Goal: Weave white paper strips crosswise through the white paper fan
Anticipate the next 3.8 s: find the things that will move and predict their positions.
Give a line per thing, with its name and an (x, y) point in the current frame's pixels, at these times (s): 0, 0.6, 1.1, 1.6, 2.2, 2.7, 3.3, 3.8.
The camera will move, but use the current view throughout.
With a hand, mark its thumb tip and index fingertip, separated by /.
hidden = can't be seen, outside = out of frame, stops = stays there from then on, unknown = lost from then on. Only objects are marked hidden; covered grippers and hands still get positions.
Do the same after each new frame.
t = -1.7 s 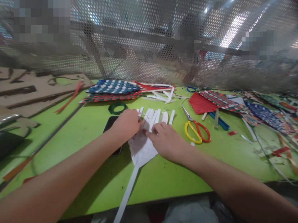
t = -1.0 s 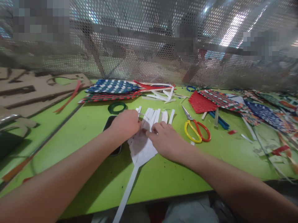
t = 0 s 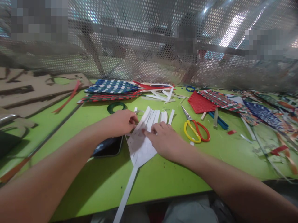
white paper strip: (139, 123) (138, 118) (137, 122) (137, 123) (144, 118) (144, 119) (140, 124) (138, 124)
left hand: (134, 128)/(137, 125) (135, 118)/(133, 115) (132, 118)/(134, 113) (132, 121)/(133, 121) (142, 120)/(135, 123) (142, 120)/(139, 122) (136, 123)/(139, 120) (132, 125)/(132, 126)

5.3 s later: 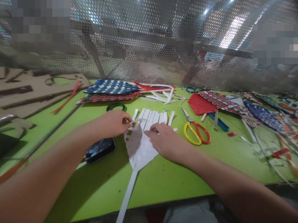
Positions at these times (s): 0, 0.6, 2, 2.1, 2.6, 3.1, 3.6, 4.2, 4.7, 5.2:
white woven paper fan: (143, 142) (144, 142) (144, 142) (144, 142) (145, 141) (144, 141) (142, 141) (143, 142) (146, 137) (145, 135)
white paper strip: (139, 120) (140, 121) (136, 125) (136, 125) (144, 131) (143, 131) (142, 132) (142, 134) (146, 131) (144, 129)
left hand: (132, 126)/(131, 127) (134, 126)/(133, 124) (132, 127)/(126, 126) (131, 128)/(126, 128) (129, 130)/(126, 131) (129, 131)/(130, 132) (128, 132)/(131, 131) unknown
right hand: (153, 139)/(145, 134) (153, 141)/(146, 137) (154, 141)/(146, 136) (154, 141)/(146, 136) (161, 134)/(158, 137) (157, 155)/(157, 145) (156, 153)/(151, 147) (155, 157)/(150, 147) (160, 144)/(153, 140) (156, 148)/(152, 138)

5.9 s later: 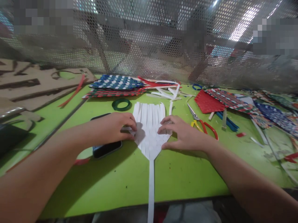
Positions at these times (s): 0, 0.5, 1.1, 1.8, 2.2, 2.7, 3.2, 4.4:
white woven paper fan: (150, 133) (151, 133) (151, 133) (151, 132) (150, 133) (151, 132) (152, 132) (143, 123)
white paper strip: (149, 126) (150, 127) (149, 126) hidden hidden (153, 126) (154, 126) (137, 124)
left hand: (135, 136)/(136, 135) (134, 133)/(137, 135) (133, 139)/(136, 136) (133, 139)/(142, 134) (133, 139)/(142, 135) (132, 139)/(142, 133) (133, 138)/(142, 133) (156, 145)/(157, 127)
right hand: (162, 149)/(158, 135) (161, 148)/(158, 137) (156, 149)/(153, 134) (154, 148)/(145, 136) (156, 145)/(147, 130) (172, 128)/(169, 126) (169, 131)/(170, 124) (162, 133)/(160, 131)

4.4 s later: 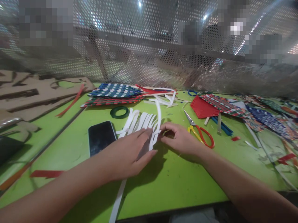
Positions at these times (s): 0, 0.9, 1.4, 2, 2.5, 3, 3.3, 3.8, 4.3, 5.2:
white woven paper fan: (141, 130) (143, 130) (152, 135) (153, 132) (153, 130) (153, 131) (153, 132) (154, 133) (154, 133) (156, 133)
white paper strip: (135, 132) (135, 132) (152, 126) (154, 122) stops
left hand: (154, 152)/(155, 134) (159, 154)/(160, 137) (133, 120)/(128, 125) (141, 116)/(140, 125) (133, 115)/(134, 119) (136, 118)/(133, 122) (138, 118)/(137, 121) (140, 121)/(133, 121) (137, 120)/(135, 124) (143, 125)/(139, 129)
right hand: (160, 139)/(158, 137) (156, 138)/(160, 127) unknown

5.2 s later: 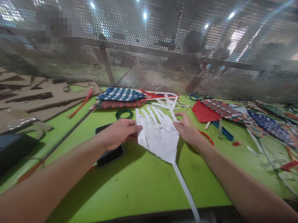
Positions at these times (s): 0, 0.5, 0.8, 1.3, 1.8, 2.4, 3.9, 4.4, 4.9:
left hand: (147, 128)/(143, 131) (146, 132)/(142, 135) (148, 133)/(147, 132) (145, 129)/(143, 127) (145, 133)/(142, 127) (144, 143)/(143, 146) unknown

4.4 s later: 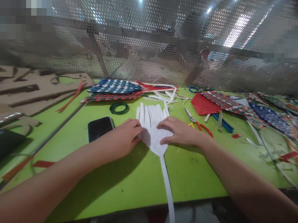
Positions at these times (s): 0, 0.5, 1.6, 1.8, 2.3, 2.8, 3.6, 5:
left hand: (140, 137)/(146, 133) (140, 137)/(146, 134) (140, 136)/(144, 125) (142, 137)/(143, 125) (142, 136)/(143, 124) (142, 136)/(145, 123) (142, 132)/(139, 134) (146, 129)/(142, 134)
right hand: (160, 143)/(157, 130) (157, 143)/(153, 130) (152, 145)/(147, 128) (150, 144)/(146, 128) (150, 145)/(143, 130) (149, 145)/(143, 130) (152, 142)/(148, 127) (153, 139)/(150, 125)

